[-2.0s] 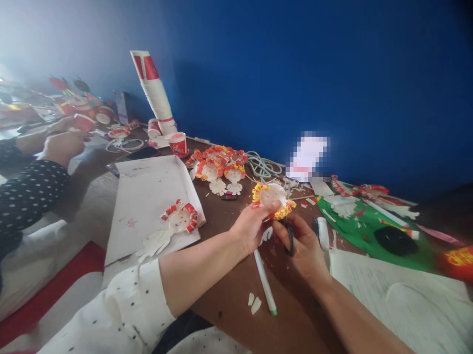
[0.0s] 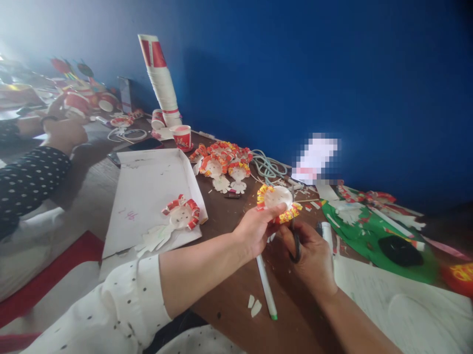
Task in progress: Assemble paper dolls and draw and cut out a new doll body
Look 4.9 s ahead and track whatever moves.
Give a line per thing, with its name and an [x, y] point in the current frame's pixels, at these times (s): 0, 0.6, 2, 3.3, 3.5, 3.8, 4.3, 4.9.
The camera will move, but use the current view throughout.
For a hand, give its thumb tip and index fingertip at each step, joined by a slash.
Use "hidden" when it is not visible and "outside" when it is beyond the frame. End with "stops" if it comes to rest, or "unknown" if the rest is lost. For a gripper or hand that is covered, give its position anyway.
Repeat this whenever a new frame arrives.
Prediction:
paper doll head with red and yellow curls: [278, 202] [277, 200] [281, 202] [271, 193] [273, 207] [284, 218] [291, 221] [291, 221]
black-handled scissors: [293, 234] [291, 235] [291, 237] [359, 271] [366, 275] [362, 280] [390, 292] [390, 292]
white paper doll body: [271, 237] [271, 237] [271, 237] [271, 237] [271, 237] [271, 237] [271, 237] [278, 211]
left hand: [288, 204]/[285, 209] [289, 204]/[284, 208] [293, 205]/[287, 207] [273, 202]/[269, 199] [276, 209]/[267, 210] [296, 216]/[276, 217] [273, 223]/[268, 218] [275, 203]/[268, 207]

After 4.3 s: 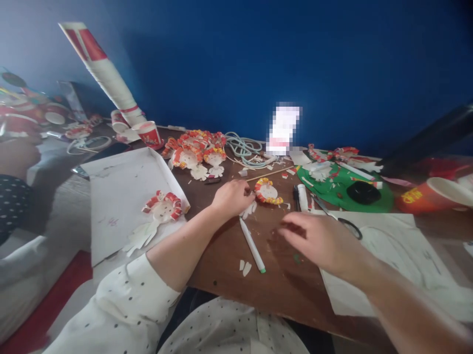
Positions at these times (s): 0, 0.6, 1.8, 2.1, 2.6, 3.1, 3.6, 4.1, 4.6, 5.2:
paper doll head with red and yellow curls: [268, 192] [268, 192] [268, 192] [268, 192] [268, 192] [268, 192] [268, 192] [268, 192] [270, 190] [281, 185]
white paper doll body: [249, 208] [250, 182] [269, 217] [268, 216] [267, 217] [267, 217] [267, 217] [269, 225] [268, 237] [268, 237]
white glue tube: [302, 198] [302, 194] [296, 185] [297, 184] [297, 185] [297, 185] [298, 186] [309, 182] [313, 180] [308, 179]
left hand: [252, 196]/[248, 193] [248, 177]/[244, 182] [279, 204]/[279, 205] [277, 204]/[278, 203] [275, 205]/[278, 204] [275, 205]/[277, 205] [274, 204]/[277, 204] [274, 212]/[280, 208] [272, 203]/[274, 197] [266, 196]/[271, 196]
right hand: [284, 230]/[285, 230] [296, 199]/[304, 201] [284, 193]/[285, 189] [285, 190]/[287, 186] [285, 193]/[287, 188] [286, 193]/[286, 189] [287, 193]/[286, 189] [295, 187]/[294, 188] [301, 181]/[303, 187] [297, 186]/[289, 185]

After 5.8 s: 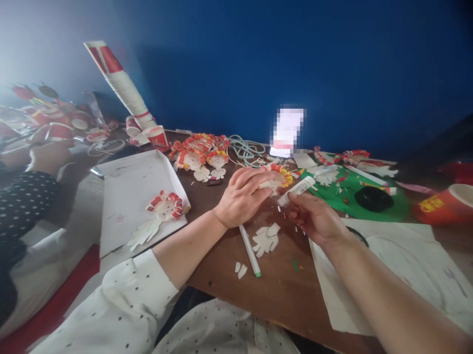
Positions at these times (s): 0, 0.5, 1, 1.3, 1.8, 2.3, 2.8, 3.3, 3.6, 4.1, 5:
paper doll head with red and yellow curls: [274, 180] [272, 181] [270, 200] [271, 207] [270, 214] [271, 215] [269, 219] [269, 220] [268, 217] [262, 199] [258, 193]
white glue tube: [297, 190] [297, 192] [312, 192] [302, 195] [294, 196] [302, 187] [291, 192] [290, 193] [306, 183] [300, 195] [299, 194]
left hand: [266, 195]/[272, 194] [266, 196]/[271, 197] [269, 193]/[266, 194] [271, 198]/[269, 198] [272, 203]/[271, 201] [272, 206]/[271, 205] [272, 208]/[271, 208] [271, 208]/[270, 208] [270, 206]/[269, 204] [262, 190]/[261, 189] [258, 185]/[257, 185]
right hand: [289, 194]/[288, 199] [288, 196]/[281, 194] [291, 198]/[291, 189] [285, 201]/[284, 186] [280, 203]/[277, 198] [285, 194]/[284, 187] [279, 202]/[278, 195] [279, 204]/[277, 198] [295, 187]/[297, 188] [299, 199]/[308, 188] [278, 233]/[283, 242]

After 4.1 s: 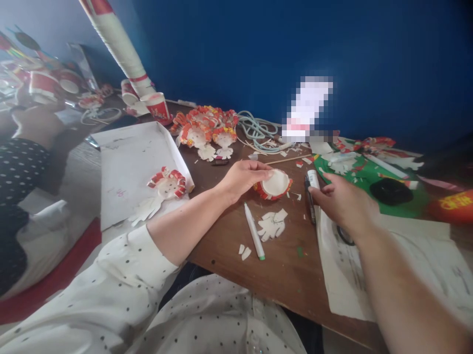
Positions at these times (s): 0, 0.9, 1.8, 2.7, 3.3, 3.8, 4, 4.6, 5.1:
paper doll head with red and yellow curls: [274, 183] [271, 176] [271, 177] [283, 178] [288, 172] [286, 169] [285, 169] [288, 170] [289, 171]
white paper doll body: [272, 224] [272, 224] [269, 224] [284, 210] [295, 205] [296, 206] [297, 206] [299, 209] [299, 210]
left hand: [274, 173]/[272, 172] [271, 167]/[269, 167] [271, 169]/[270, 170] [280, 175]/[281, 175] [284, 182]/[293, 179] [281, 181]/[289, 183] [280, 184]/[292, 183] [283, 187]/[292, 186] [282, 190]/[292, 187]
right hand: [312, 186]/[322, 175] [285, 220]/[290, 228] [276, 218]/[284, 209] [288, 199]/[284, 200] [291, 193]/[284, 185] [292, 192]/[288, 186] [292, 193]/[288, 186] [293, 195]/[289, 187] [295, 195]/[290, 189]

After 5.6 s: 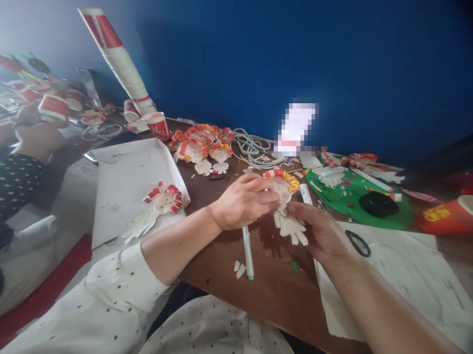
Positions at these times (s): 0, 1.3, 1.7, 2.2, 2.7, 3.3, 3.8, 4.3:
white paper doll body: [290, 225] [279, 217] [276, 218] [275, 216] [274, 217] stops
left hand: [274, 209]/[284, 205] [281, 197]/[277, 195] [280, 198]/[276, 196] stops
right hand: [286, 207]/[283, 209] [284, 196]/[277, 196] [281, 199]/[280, 202] stops

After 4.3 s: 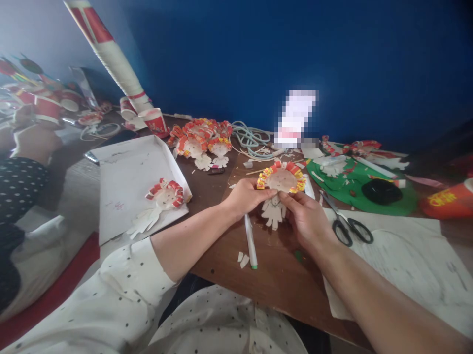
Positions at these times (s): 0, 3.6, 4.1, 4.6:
paper doll head with red and yellow curls: [282, 178] hidden [191, 146] [191, 146]
white paper doll body: [273, 210] hidden [201, 162] [201, 162]
white marker with green end: [251, 241] [251, 241] [251, 241] [257, 228]
right hand: [281, 191]/[279, 193] [275, 201]/[273, 196] [255, 223]/[254, 212] [260, 229]/[255, 218]

